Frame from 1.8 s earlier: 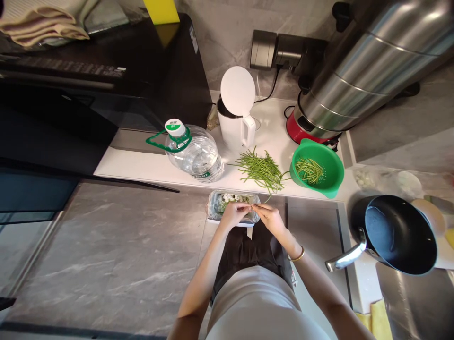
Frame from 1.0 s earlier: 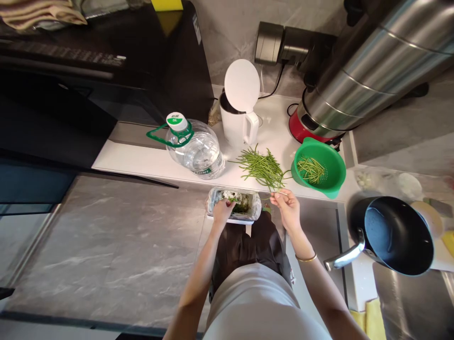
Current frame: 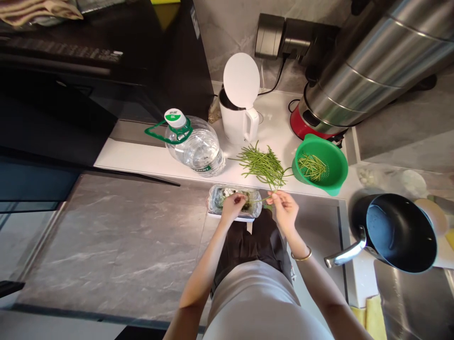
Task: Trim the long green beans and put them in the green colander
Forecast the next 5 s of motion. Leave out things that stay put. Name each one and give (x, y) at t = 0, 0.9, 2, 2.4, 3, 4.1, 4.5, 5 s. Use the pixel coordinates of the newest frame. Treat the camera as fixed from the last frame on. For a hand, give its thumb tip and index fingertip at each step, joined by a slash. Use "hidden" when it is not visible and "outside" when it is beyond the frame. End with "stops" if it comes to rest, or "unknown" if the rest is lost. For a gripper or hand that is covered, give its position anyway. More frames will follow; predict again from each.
long green bean: (271, 195) (260, 198) (292, 189) (297, 184) (262, 192) hidden hidden hidden
long green bean: hidden hidden hidden hidden hidden (250, 175) (249, 175) (253, 189)
left hand: (243, 199)/(246, 200) (255, 198)/(258, 196) (234, 200)/(234, 203) (254, 193)/(257, 182) (259, 192)/(262, 192) (246, 202)/(250, 200) (245, 196)/(248, 194) (252, 189)/(252, 189)
right hand: (274, 196)/(274, 193) (262, 201)/(264, 198) (297, 188)/(298, 187) (298, 186)/(299, 185) (267, 204)/(262, 199) (251, 178)/(251, 179) (250, 176)/(248, 178) (252, 195)/(249, 192)

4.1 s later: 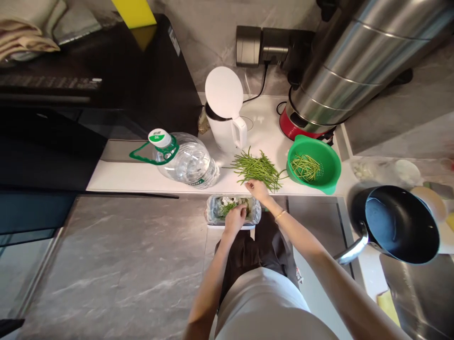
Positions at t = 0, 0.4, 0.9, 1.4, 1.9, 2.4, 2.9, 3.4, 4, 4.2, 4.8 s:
long green bean: (246, 182) (245, 182) (249, 198) (251, 204) (250, 210) (265, 200) (258, 208) (255, 207) (251, 209) (261, 204) (256, 204)
left hand: (245, 210)/(248, 207) (242, 205)/(245, 202) (248, 197)/(248, 197) (249, 203)/(250, 203) (251, 212)/(250, 213) (243, 210)/(243, 211) (238, 208)/(241, 206) (254, 207)/(255, 206) (250, 208)/(252, 212) (242, 208)/(242, 211) (254, 207)/(255, 206)
right hand: (247, 185)/(247, 186) (246, 183)/(244, 186) (249, 203)/(246, 201) (255, 206)/(250, 202) (256, 214)/(248, 212) (274, 196)/(272, 195) (263, 204)/(265, 201) (256, 209)/(253, 209) (254, 211)/(252, 209) (264, 199)/(262, 198) (257, 207)/(256, 203)

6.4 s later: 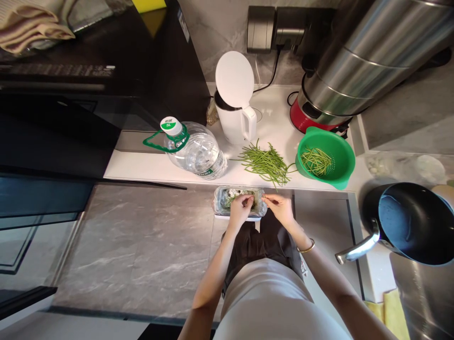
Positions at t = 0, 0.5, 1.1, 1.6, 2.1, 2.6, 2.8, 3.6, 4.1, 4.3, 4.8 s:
long green bean: (262, 197) (261, 200) (272, 195) (274, 192) (274, 197) (273, 208) (274, 206) (297, 180) hidden hidden hidden
long green bean: hidden hidden hidden hidden hidden hidden hidden hidden (270, 170) (270, 168) (261, 186)
left hand: (253, 198)/(255, 197) (262, 202)/(262, 203) (246, 200)/(247, 204) (254, 196)/(256, 194) (269, 203)/(273, 201) (253, 197)/(257, 197) (240, 196)/(242, 197) (261, 200)/(263, 201) (267, 202)/(269, 203) (264, 200)/(267, 201) (257, 181)/(258, 178)
right hand: (263, 200)/(262, 197) (266, 203)/(260, 200) (278, 193)/(278, 190) (283, 187)/(282, 187) (281, 188)/(280, 189) (271, 201)/(268, 203) (275, 200)/(270, 200) (303, 175)/(303, 176) (269, 171)/(267, 170) (271, 167)/(269, 167) (265, 191)/(264, 187)

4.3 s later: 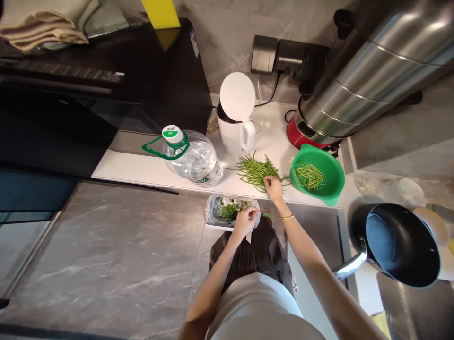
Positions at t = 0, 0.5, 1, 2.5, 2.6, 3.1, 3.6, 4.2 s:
long green bean: (265, 180) (255, 198) (252, 201) (257, 225) (257, 223) (296, 198) (261, 213) (255, 214)
left hand: (257, 212)/(260, 213) (252, 193)/(253, 189) (250, 203)/(252, 204) (256, 215)/(260, 213) (255, 215)/(258, 213) (235, 221)/(237, 219) (247, 212)/(249, 210) (254, 216)/(255, 215)
right hand: (266, 180)/(264, 179) (259, 203)/(258, 199) (257, 206)/(251, 202) (259, 211)/(256, 212) (260, 212)/(257, 211) (300, 193)/(298, 192) (262, 212)/(263, 210) (258, 219)/(254, 217)

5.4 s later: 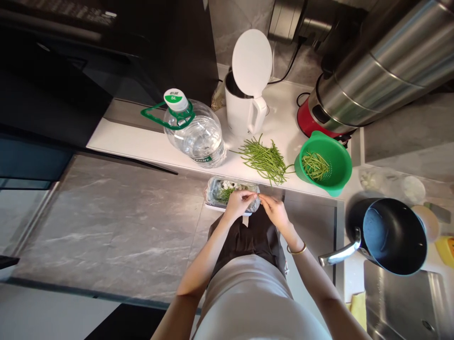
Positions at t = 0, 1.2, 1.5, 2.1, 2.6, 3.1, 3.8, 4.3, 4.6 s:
long green bean: (258, 195) (296, 179) (313, 169) hidden hidden hidden hidden hidden hidden
long green bean: hidden hidden hidden (266, 168) (263, 181) (274, 188) (270, 193) (269, 193) (273, 189)
left hand: (257, 196)/(258, 196) (234, 197)/(235, 198) (246, 193)/(249, 193) (256, 194)/(258, 195) (257, 172)/(258, 173) (273, 191)/(274, 189) (271, 198)/(270, 197) (255, 198)/(254, 199) (231, 204)/(231, 204)
right hand: (262, 201)/(256, 195) (299, 181)/(297, 179) (319, 174)/(315, 173) (265, 171)/(262, 173) (273, 186)/(269, 185) (278, 190)/(273, 186) (274, 199)/(267, 195) (273, 193)/(268, 192) (280, 189)/(274, 186)

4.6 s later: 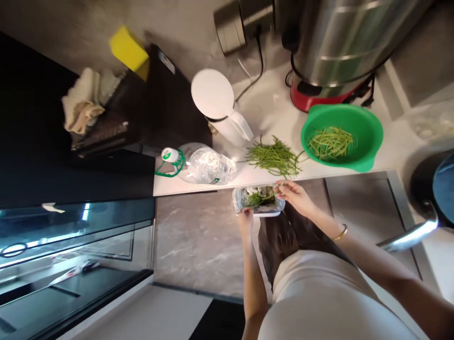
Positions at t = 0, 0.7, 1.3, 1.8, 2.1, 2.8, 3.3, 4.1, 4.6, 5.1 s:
long green bean: (277, 190) (281, 197) (273, 204) (271, 205) (269, 199) (273, 186) (267, 197) (267, 200) (281, 188) (268, 196)
left hand: (252, 210)/(253, 210) (256, 204)/(255, 200) (274, 207)/(275, 209) (269, 205)/(273, 207) (265, 203)/(267, 205) (247, 204)/(249, 203) (265, 198)/(268, 198) (258, 202)/(261, 204) (251, 204)/(251, 205) (266, 200)/(268, 198)
right hand: (282, 188)/(279, 186) (282, 201)/(281, 198) (280, 208)/(273, 208) (275, 207)/(271, 204) (276, 194)/(275, 192) (277, 187)/(278, 184) (269, 198)/(266, 195) (269, 200)/(268, 199) (280, 190)/(280, 187) (271, 197)/(266, 194)

